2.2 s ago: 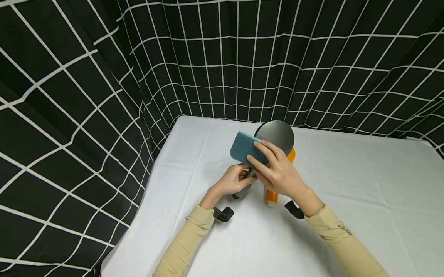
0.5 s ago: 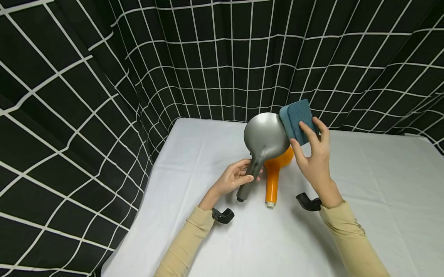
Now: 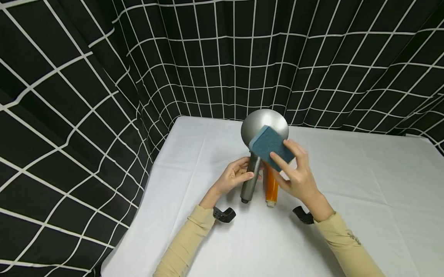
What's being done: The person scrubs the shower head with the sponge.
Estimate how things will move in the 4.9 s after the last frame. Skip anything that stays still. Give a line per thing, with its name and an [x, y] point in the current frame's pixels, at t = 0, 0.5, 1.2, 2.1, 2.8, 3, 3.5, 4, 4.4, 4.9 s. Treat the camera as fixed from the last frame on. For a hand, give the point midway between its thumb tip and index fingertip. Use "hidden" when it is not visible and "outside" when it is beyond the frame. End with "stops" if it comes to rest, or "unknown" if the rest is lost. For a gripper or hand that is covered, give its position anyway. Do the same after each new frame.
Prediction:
dark gray shower head: [259, 128] [263, 125] [261, 126] [257, 131] [263, 141] [269, 144] [272, 146] [272, 151] [271, 153] [264, 153]
blue sponge: [271, 148] [270, 147] [268, 147] [271, 149] [295, 141] [302, 138] [305, 136] [301, 129] [303, 129] [284, 136]

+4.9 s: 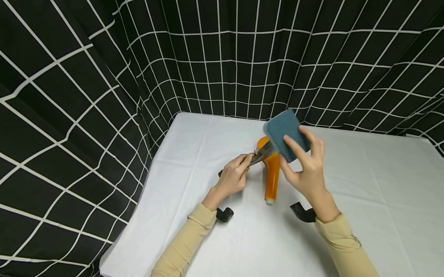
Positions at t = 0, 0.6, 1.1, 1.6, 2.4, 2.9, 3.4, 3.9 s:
dark gray shower head: [265, 152] [267, 148] [262, 152] [272, 132] [266, 151] [269, 152] [288, 129] [274, 147]
blue sponge: [286, 135] [299, 128] [281, 136] [263, 153] [290, 140] [287, 131] [275, 145] [299, 121]
left hand: [255, 161] [253, 159] [254, 160] [257, 163] [266, 166] [273, 173] [269, 172] [268, 173]
right hand: [290, 145] [297, 137] [278, 147] [265, 165] [290, 152] [287, 140] [276, 153] [295, 132]

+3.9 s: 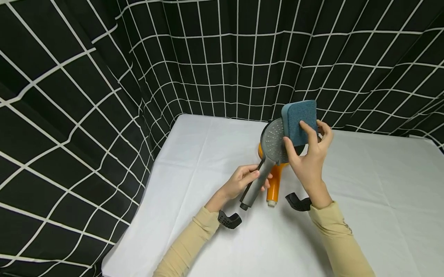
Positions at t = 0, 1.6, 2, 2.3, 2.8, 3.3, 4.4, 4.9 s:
dark gray shower head: [275, 148] [255, 132] [253, 129] [251, 127] [245, 129] [235, 129] [232, 128] [237, 132]
blue sponge: [300, 122] [245, 175] [251, 164] [250, 158] [246, 171] [242, 186] [247, 186] [251, 172]
left hand: [269, 174] [253, 158] unknown
right hand: [296, 133] [249, 187] [253, 176] [253, 170] [251, 185] [247, 196] [250, 190] [253, 181]

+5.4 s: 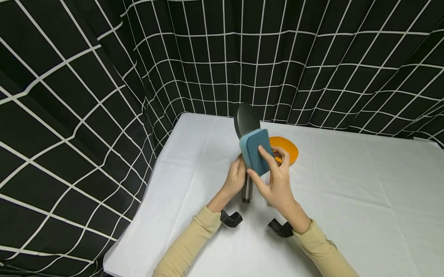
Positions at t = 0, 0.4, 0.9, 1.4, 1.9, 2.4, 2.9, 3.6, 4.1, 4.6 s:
dark gray shower head: [247, 125] [239, 132] [245, 121] [241, 132] [246, 129] [248, 131] [244, 134] [252, 134] stops
blue sponge: [256, 152] [245, 178] [256, 145] [246, 187] [253, 158] [253, 160] [243, 189] [251, 167] [250, 167] [257, 154]
left hand: [255, 158] [246, 153] [253, 158] [249, 153] [250, 157] [252, 153] [248, 154] [250, 151] stops
right hand: [258, 162] [248, 187] [257, 156] [250, 194] [255, 168] [256, 171] [247, 199] [255, 176] [255, 176] [261, 164]

